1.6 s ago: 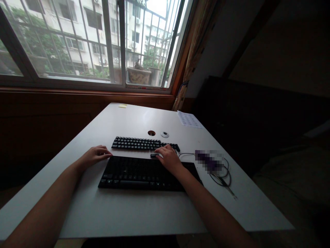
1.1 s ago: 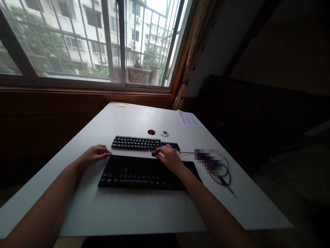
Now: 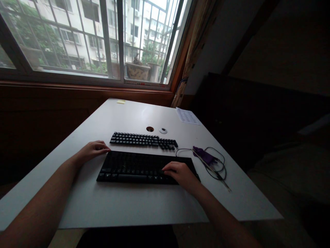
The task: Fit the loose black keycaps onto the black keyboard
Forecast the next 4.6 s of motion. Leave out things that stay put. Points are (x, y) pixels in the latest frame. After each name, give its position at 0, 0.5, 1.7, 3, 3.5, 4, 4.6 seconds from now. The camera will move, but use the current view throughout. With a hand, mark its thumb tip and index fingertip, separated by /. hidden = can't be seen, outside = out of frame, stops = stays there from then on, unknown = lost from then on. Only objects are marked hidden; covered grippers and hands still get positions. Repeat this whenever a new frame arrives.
wide black keycap: (163, 172) (162, 175) (164, 180) stops
right hand: (165, 171)/(163, 172) (164, 174)/(162, 176) (167, 189)/(162, 174) (170, 185)/(162, 175) (170, 184)/(161, 174) (173, 182)/(165, 173) (175, 152)/(168, 149)

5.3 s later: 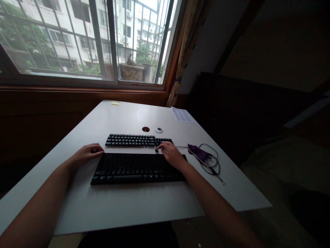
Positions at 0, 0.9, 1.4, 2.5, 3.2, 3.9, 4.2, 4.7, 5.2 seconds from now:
small black keycap: (157, 150) (164, 154) (171, 169) (173, 173) (172, 175) stops
right hand: (163, 150)/(158, 148) (165, 156)/(164, 153) (173, 171)/(171, 168) (177, 178)/(172, 169) (174, 186)/(170, 172) (175, 188)/(167, 178) (174, 189)/(168, 179) (174, 189)/(167, 176) (175, 174)/(170, 165)

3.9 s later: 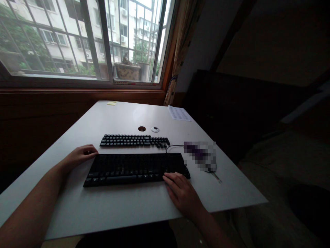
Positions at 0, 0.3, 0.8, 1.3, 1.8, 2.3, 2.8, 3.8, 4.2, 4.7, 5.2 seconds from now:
small black keycap: (158, 146) (158, 146) (158, 146) (158, 146) (158, 146) (158, 147) (158, 147) (161, 152) (175, 169) stops
right hand: (170, 188)/(162, 178) (170, 188)/(164, 178) (169, 188)/(162, 176) (170, 173)/(165, 164) (161, 151)/(159, 146) (158, 150)/(158, 146) (160, 148)/(158, 146) (162, 154)/(161, 152) (177, 169)/(175, 169) stops

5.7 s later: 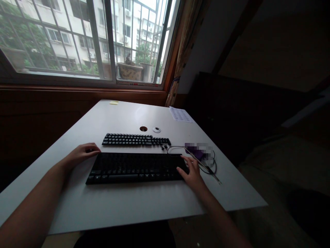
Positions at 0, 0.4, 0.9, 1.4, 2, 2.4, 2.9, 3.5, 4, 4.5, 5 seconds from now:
small black keycap: (163, 148) (163, 148) (163, 148) (163, 148) (163, 148) (163, 148) (163, 148) (180, 166) (179, 168) stops
right hand: (179, 167)/(182, 157) (179, 167)/(182, 157) (178, 168)/(182, 158) (178, 167)/(182, 158) (167, 148)/(165, 147) (165, 148)/(162, 146) (163, 149)/(161, 147) (182, 167)/(180, 167) (182, 170)/(178, 169) stops

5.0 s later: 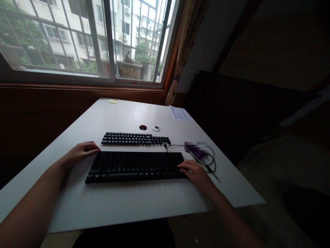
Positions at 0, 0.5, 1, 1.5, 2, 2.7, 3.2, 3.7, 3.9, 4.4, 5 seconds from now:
small black keycap: (179, 168) (181, 167) (180, 168) (180, 168) (180, 167) (182, 162) (182, 162) (183, 165) (182, 166) (180, 167) (180, 168)
right hand: (181, 169)/(178, 167) (182, 168)/(180, 165) (181, 168)/(180, 168) (181, 169)/(181, 169) (181, 169)/(180, 168) (184, 165)/(181, 161) (181, 165)/(181, 158) (183, 167)/(184, 167) (183, 167)/(183, 168) (181, 168)/(180, 167) (182, 168)/(178, 168)

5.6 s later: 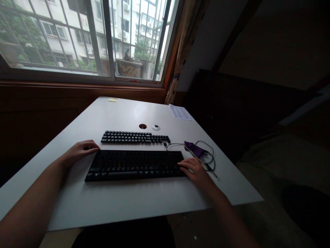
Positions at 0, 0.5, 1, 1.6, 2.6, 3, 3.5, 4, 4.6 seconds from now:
right hand: (181, 168)/(177, 165) (181, 164)/(182, 155) (180, 165)/(182, 155) (181, 164)/(184, 154) stops

